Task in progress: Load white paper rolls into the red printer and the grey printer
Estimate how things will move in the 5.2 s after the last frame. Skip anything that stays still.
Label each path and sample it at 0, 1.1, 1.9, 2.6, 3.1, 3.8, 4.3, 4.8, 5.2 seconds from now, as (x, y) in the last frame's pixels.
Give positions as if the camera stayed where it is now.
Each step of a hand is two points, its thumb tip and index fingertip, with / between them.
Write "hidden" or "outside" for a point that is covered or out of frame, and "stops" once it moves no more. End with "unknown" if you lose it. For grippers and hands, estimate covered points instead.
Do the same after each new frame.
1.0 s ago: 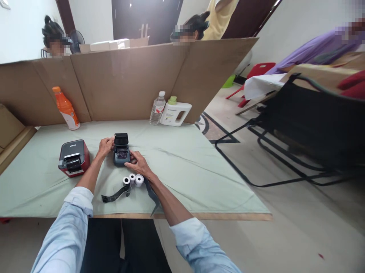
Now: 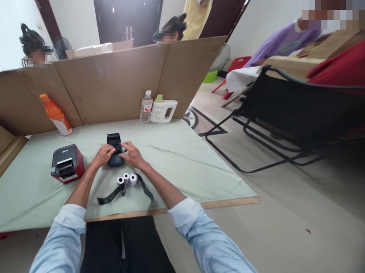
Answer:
nearly spent roll with narrow black strip: (116, 150) (149, 160) (144, 177) stops
small white paper roll: (126, 178) (126, 178) (126, 178) (126, 178) (125, 176) (125, 149) (120, 153) (118, 156) (117, 157)
left hand: (115, 149)/(116, 154) (140, 163)/(141, 163) (129, 173)/(133, 162) (118, 181)/(123, 168) (122, 181)/(131, 177) (125, 154)/(125, 146) (119, 157)/(119, 154) (120, 162)/(121, 158) (112, 159)/(116, 158)
right hand: (119, 155)/(117, 145) (156, 160)/(157, 160) (152, 191)/(148, 184) (144, 197)/(141, 188) (144, 191)/(144, 184) (130, 159)/(128, 151) (125, 154)/(124, 152) (122, 154)/(122, 158) (123, 159)/(118, 159)

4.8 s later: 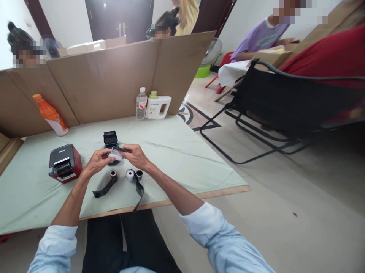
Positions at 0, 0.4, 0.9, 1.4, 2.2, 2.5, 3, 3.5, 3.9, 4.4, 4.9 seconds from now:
grey portable printer: (112, 144) (112, 144) (112, 144) (112, 144) (112, 144) (112, 144) (109, 150) (109, 151) (108, 152) (109, 152) (109, 148)
small white paper roll: (115, 154) (113, 155) (111, 146) (112, 146) (113, 146) (112, 147) (111, 148) (109, 149) (110, 150) hidden hidden
left hand: (117, 159)/(118, 155) (110, 157)/(113, 156) (105, 149)/(110, 145) (104, 150)/(110, 147) (106, 149)/(111, 145) (106, 149)/(112, 147) (101, 145)/(103, 132) (100, 145)/(104, 134) (100, 148)/(107, 139) (108, 163)/(110, 149) (109, 158)/(107, 145)
right hand: (118, 152)/(119, 156) (120, 156)/(115, 157) (116, 150)/(112, 151) (116, 152)/(113, 153) (117, 153)/(114, 153) (116, 153)/(115, 154) (115, 154)/(116, 156) (111, 155)/(113, 157) (111, 157)/(113, 160) (113, 159)/(115, 161) (111, 158)/(110, 156)

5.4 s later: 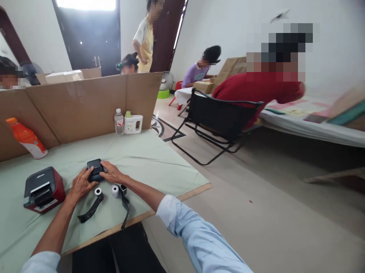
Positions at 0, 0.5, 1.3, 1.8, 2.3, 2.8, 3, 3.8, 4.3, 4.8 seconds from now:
grey portable printer: (95, 170) (91, 174) (92, 177) (108, 163) (125, 167) stops
red printer with black lid: (44, 190) (44, 190) (44, 190) (44, 190) (44, 190) (44, 190) (44, 196) (91, 175) stops
left hand: (96, 182)/(93, 167) (92, 187)/(89, 170) (91, 188)/(85, 172) (105, 175)/(102, 159) unknown
right hand: (100, 174)/(97, 164) (98, 176)/(93, 172) (104, 177)/(100, 175) (116, 169)/(111, 163) (130, 170)/(127, 166) (90, 177)/(89, 170) (45, 201)/(47, 196) (100, 176)/(95, 174) (104, 184)/(97, 178) (104, 183)/(97, 178)

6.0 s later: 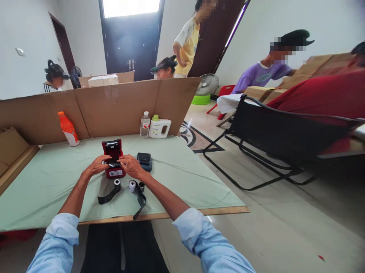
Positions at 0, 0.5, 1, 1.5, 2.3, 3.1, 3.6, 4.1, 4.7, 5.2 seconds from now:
white paper roll with curved black tail: (117, 184) (117, 184) (117, 184) (117, 184) hidden (113, 181) (109, 172) (112, 161) (111, 154) (113, 159)
thick white paper roll with dark tail: (132, 186) (132, 186) (132, 186) (132, 186) (132, 186) (137, 184) (138, 179) hidden hidden hidden
used roll with wide black strip: (114, 163) (110, 150) (94, 154) (142, 171) (151, 185) (120, 195) stops
left hand: (108, 166)/(113, 159) (113, 157)/(113, 154) (98, 157)/(100, 157) (129, 170)/(135, 171) (122, 179)/(127, 171) (113, 184)/(116, 180) (110, 175)/(109, 169) (110, 165)/(107, 161) (109, 157)/(111, 154) (111, 160)/(114, 159)
right hand: (120, 163)/(116, 162) (113, 145)/(117, 152) (99, 146)/(104, 155) (144, 172)/(146, 172) (145, 190)/(144, 181) (136, 185)/(134, 182) (129, 177)/(129, 174) (115, 179)/(116, 180) (112, 172)/(111, 164) (115, 171)/(114, 168)

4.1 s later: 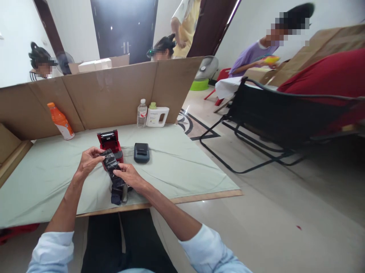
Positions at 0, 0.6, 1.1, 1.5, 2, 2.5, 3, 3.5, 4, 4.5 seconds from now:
red printer with black lid: (111, 147) (111, 147) (111, 147) (109, 150) (110, 154) (110, 154) (110, 154) (111, 155) (110, 154) (103, 155)
white paper roll with curved black tail: (107, 155) (106, 147) (109, 152) (110, 156) hidden hidden hidden hidden hidden hidden
left hand: (105, 158)/(102, 155) (104, 150)/(107, 147) (107, 153)/(111, 152) (100, 142)/(99, 133) (105, 168)/(104, 153) (105, 166)/(104, 154) (106, 166)/(104, 153) (108, 167)/(108, 154) (106, 165)/(110, 156) (99, 165)/(103, 152)
right hand: (111, 173)/(112, 173) (108, 166)/(107, 157) (112, 164)/(110, 161) (111, 168)/(110, 162) (115, 171)/(112, 167) (117, 168)/(114, 166) (117, 160)/(115, 151) (116, 160)/(115, 151) (118, 161)/(115, 152) (111, 160)/(105, 151)

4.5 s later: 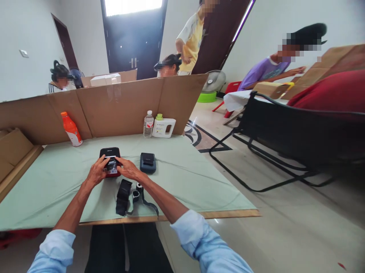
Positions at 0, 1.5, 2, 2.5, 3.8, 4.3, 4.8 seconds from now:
grey portable printer: (148, 162) (136, 160) (117, 166) stops
red printer with black lid: (110, 162) (82, 167) stops
left hand: (106, 172)/(110, 159) (130, 170)/(134, 160) (113, 175)/(111, 164) (109, 169)/(111, 166) (111, 163)/(110, 165) unknown
right hand: (117, 167)/(112, 158) (140, 163)/(139, 162) (123, 172)/(121, 166) stops

